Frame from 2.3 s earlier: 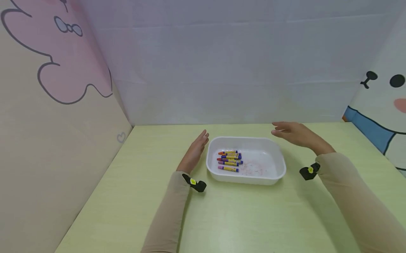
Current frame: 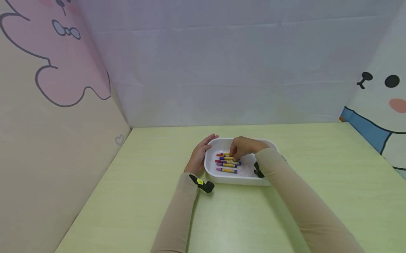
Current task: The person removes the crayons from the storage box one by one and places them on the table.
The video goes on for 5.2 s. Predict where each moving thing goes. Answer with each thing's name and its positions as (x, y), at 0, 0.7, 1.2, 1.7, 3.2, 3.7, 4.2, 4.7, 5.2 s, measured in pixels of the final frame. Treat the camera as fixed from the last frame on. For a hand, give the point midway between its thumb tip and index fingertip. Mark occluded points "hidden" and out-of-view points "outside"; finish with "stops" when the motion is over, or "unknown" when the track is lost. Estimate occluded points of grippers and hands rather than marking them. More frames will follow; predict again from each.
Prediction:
blue crayon: (229, 158) (235, 150) (249, 141) (272, 136) (288, 150) stops
right hand: (232, 159) (238, 152) (253, 142) (273, 139) (289, 153) (288, 147) (277, 135) (248, 144) (234, 157)

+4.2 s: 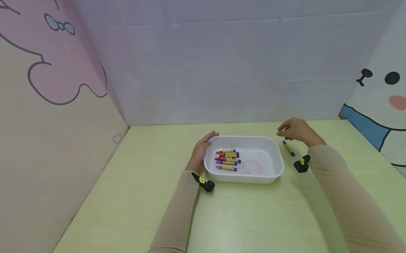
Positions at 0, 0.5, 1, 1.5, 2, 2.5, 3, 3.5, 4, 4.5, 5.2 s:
dark purple crayon: (232, 160) (232, 160) (232, 160) (232, 160) (232, 161) (232, 160) (233, 156) (243, 142) (266, 133) (285, 137) (294, 147)
right hand: (277, 133) (248, 143) (234, 155) (232, 160) (231, 162) (230, 161) (232, 156) (242, 143) (264, 133) (284, 137) (294, 146)

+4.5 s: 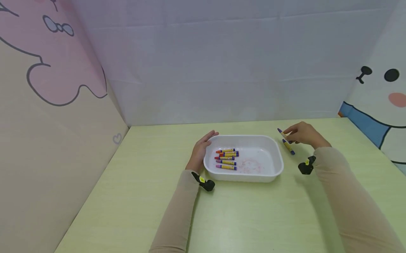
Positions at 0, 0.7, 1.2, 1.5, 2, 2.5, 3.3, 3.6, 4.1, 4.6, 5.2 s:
dark purple crayon: (284, 136) (294, 146) stops
right hand: (284, 136) (294, 145) (293, 146) (294, 146) (293, 140) (284, 131) (253, 130) (239, 138) (229, 146) (226, 148) (226, 152)

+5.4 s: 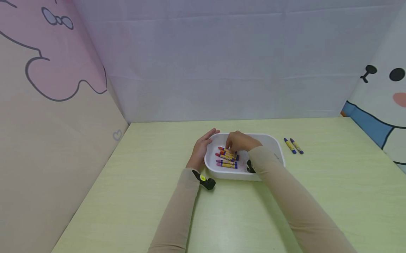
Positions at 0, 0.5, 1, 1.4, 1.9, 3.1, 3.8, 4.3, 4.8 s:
red-orange crayon: (228, 150) (228, 151) (230, 145) (241, 136) (264, 129) (301, 143) stops
right hand: (227, 151) (228, 151) (230, 146) (240, 137) (264, 130) (301, 144) (302, 145) (298, 137) (276, 128)

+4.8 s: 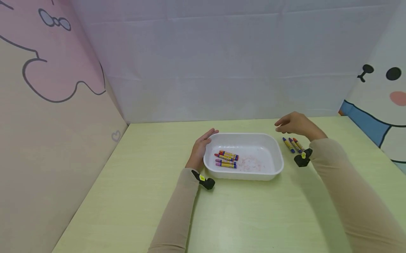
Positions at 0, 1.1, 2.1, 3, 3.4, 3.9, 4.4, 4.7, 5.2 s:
orange crayon: (228, 153) (228, 153) (229, 153) (244, 138) (267, 129) (291, 132) (303, 139) (304, 143) (304, 145)
right hand: (275, 128) (230, 149) (230, 155) (244, 139) (266, 130) (291, 133) (304, 140) (305, 143) (306, 145)

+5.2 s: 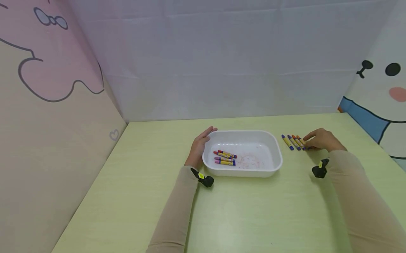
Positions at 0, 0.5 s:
right hand: (305, 142) (300, 134)

